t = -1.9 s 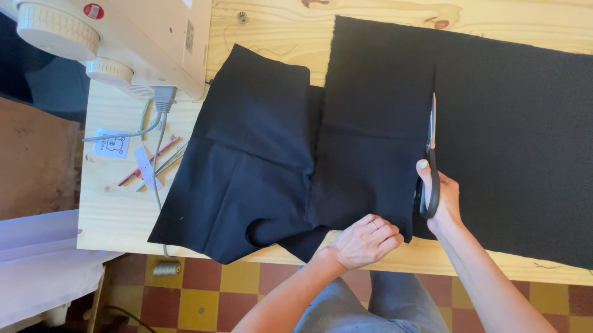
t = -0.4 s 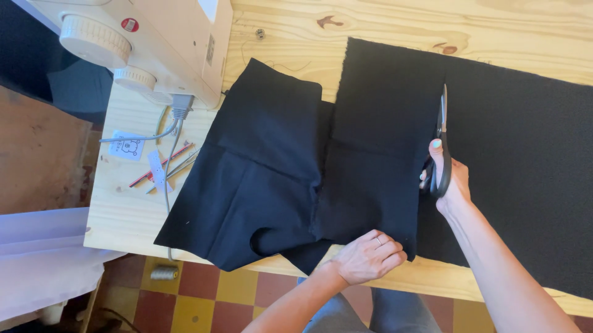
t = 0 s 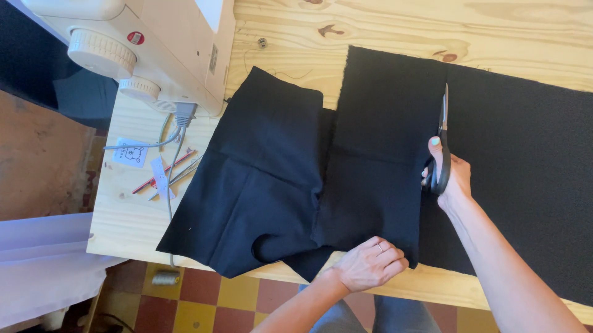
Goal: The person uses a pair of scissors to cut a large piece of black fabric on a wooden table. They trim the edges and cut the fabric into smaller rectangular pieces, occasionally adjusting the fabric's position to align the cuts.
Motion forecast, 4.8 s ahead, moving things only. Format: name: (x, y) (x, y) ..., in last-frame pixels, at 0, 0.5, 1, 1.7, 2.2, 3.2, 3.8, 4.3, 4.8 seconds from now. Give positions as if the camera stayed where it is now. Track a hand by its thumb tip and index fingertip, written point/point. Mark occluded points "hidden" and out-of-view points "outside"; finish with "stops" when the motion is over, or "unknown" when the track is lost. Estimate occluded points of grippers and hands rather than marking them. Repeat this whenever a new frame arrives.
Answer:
black-handled scissors: (443, 139) (449, 125) (450, 116) (454, 104) (470, 100) hidden outside outside outside
small black fabric rectangle: (385, 153) (387, 153) (388, 155) (386, 156) (383, 158) (380, 143) (384, 158) outside outside
left hand: (401, 260)/(403, 262) (401, 260)/(403, 263) (400, 260)/(403, 263) (401, 260)/(403, 262) (402, 260)/(404, 261) (453, 100)/(463, 73) (430, 159)/(429, 147) outside (503, 192)/(491, 178)
right hand: (433, 136)/(432, 158) (438, 123)/(436, 145) (442, 112)/(438, 139) (444, 98)/(442, 124) (455, 100)/(448, 124) unknown

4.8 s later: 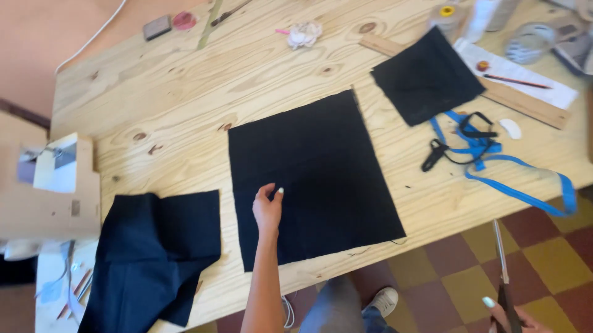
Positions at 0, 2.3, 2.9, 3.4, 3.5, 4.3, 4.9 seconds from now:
black-handled scissors: (505, 285) (401, 159) (348, 153) (437, 158) (419, 197) (371, 173) (384, 174)
large black fabric panel: (313, 178) (248, 173) (238, 164) (235, 156) (235, 156) (235, 156) (233, 165)
left hand: (280, 190)/(274, 184) (315, 210)/(305, 196) (305, 195)/(308, 188) (326, 177)/(318, 167) (316, 170)/(310, 157) (313, 177)/(322, 176) (322, 159)/(325, 171)
right hand: (474, 292)/(478, 315) (397, 172)/(404, 162) (363, 168)/(366, 154) (447, 193)/(439, 196) (438, 209)/(423, 214) (380, 172)/(372, 193) (393, 177)/(386, 194)

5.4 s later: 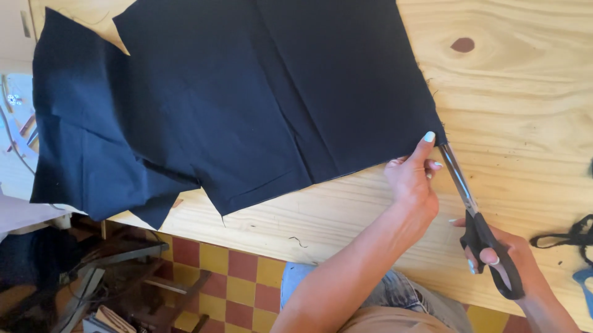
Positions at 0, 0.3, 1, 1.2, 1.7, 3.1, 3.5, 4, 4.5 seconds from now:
black-handled scissors: (473, 213) (482, 216) (477, 215) (474, 209) (467, 197) (467, 197) (468, 197) (460, 185) (455, 172)
large black fabric panel: (278, 93) (285, 98) (284, 110) (285, 111) (284, 112) (281, 115) (282, 116) (274, 103) (271, 106)
right hand: (488, 250)/(457, 224) (483, 246)/(463, 225) (481, 249)/(461, 224) (476, 244)/(459, 218) (467, 231)/(453, 208) (457, 226)/(456, 216) (458, 226)/(457, 215) (463, 221)/(447, 201) (458, 204)/(442, 194)

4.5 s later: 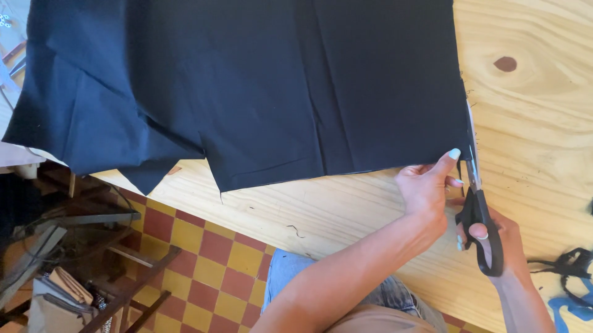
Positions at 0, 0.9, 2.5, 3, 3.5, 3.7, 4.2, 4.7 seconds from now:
black-handled scissors: (476, 191) (472, 177) hidden hidden hidden (540, 171) (545, 193) (544, 195)
large black fabric panel: (313, 88) (312, 89) (336, 86) (365, 125) (414, 188) (382, 211) (376, 281) (266, 256)
thin black fabric strip: (461, 179) (461, 179) hidden hidden hidden hidden hidden (450, 157)
left hand: (455, 151)/(436, 170) (453, 152)/(439, 174) (451, 162)/(459, 185) unknown
right hand: (478, 223)/(454, 210) (459, 204)/(454, 204) unknown

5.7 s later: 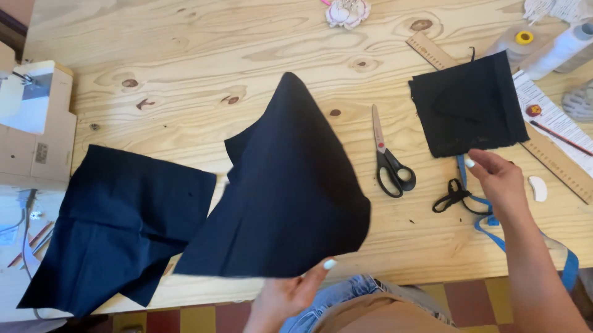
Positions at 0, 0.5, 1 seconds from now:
large black fabric panel: (283, 194) (302, 185) (306, 185)
left hand: (324, 266)/(319, 245) (281, 235)/(284, 228) (232, 181)/(223, 173)
right hand: (469, 162)/(470, 152) (382, 199)/(381, 189) (482, 101)/(515, 92)

